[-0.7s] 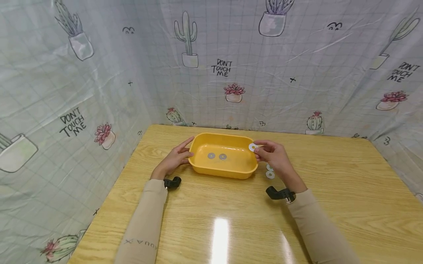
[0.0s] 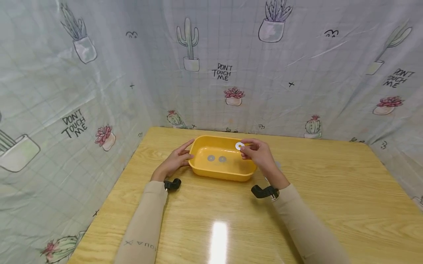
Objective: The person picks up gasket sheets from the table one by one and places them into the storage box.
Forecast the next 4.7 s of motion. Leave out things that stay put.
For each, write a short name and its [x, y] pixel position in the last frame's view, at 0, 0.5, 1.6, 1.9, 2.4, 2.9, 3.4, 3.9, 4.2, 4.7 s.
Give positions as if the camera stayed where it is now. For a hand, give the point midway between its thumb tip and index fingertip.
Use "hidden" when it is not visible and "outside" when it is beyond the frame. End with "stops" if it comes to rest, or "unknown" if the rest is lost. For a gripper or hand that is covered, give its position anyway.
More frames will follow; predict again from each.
silver metal washer: [239, 146] [230, 146] [228, 158] stops
right hand: [239, 145] [231, 145] [229, 156] [229, 157] [227, 151] [252, 130] [287, 141] [283, 152] [280, 157] [276, 163]

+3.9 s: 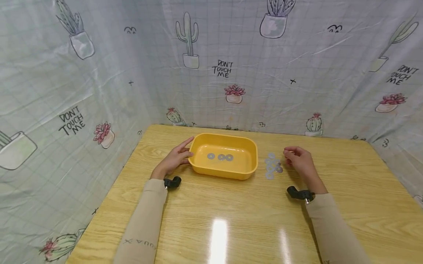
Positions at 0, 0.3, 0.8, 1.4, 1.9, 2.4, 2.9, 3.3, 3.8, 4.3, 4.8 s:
right hand: [284, 150] [281, 156] [277, 162] [276, 164] [276, 164] [278, 163] stops

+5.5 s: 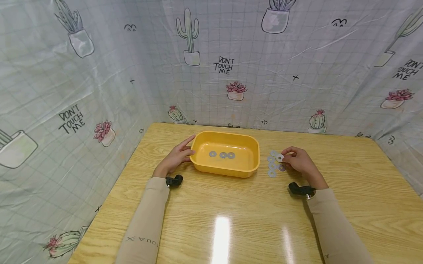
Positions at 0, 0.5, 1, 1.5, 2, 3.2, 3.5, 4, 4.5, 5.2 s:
silver metal washer: [280, 158] [283, 157] [280, 153] [277, 149] [271, 147] [250, 147] [241, 146] [229, 148] [224, 154] [222, 163]
right hand: [281, 157] [283, 155] [281, 152] [277, 147] [271, 146] [249, 146] [242, 145] [230, 146] [224, 153] [228, 149]

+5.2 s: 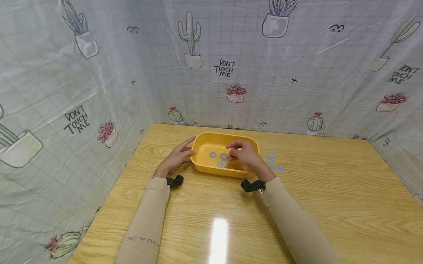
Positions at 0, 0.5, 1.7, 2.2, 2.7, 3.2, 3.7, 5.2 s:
silver metal washer: [280, 169] [280, 169] [280, 169] [280, 168] [279, 169] [279, 168] [281, 168] [283, 153]
right hand: [228, 150] [267, 141] [279, 168] [278, 169] [278, 169] [278, 170] [279, 168] [284, 152]

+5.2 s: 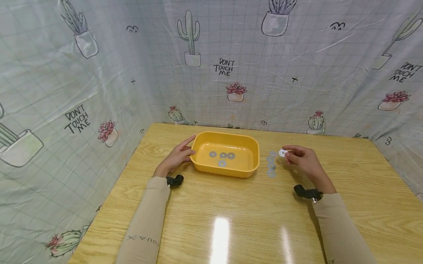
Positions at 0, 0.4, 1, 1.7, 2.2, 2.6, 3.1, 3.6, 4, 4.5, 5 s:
silver metal washer: [283, 153] [282, 146] [273, 146] [261, 150] [254, 152] [248, 147] [228, 141] [213, 142] [209, 140] [207, 139] [208, 146]
right hand: [284, 151] [282, 145] [273, 144] [262, 148] [255, 149] [248, 145] [228, 138] [212, 139] [208, 138] [207, 136] [206, 144]

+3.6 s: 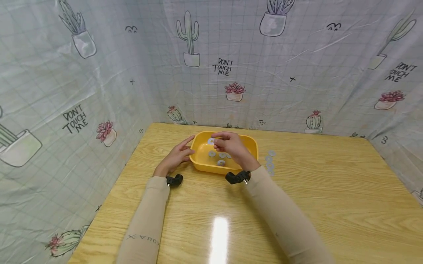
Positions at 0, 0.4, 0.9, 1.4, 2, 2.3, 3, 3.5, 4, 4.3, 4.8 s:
silver metal washer: [212, 142] [208, 140] [206, 139] [208, 146] [206, 151] [205, 151] stops
right hand: [211, 139] [208, 138] [206, 136] [206, 144] [204, 149] [204, 148] [219, 131] [261, 136] [274, 147] [273, 149] [271, 152]

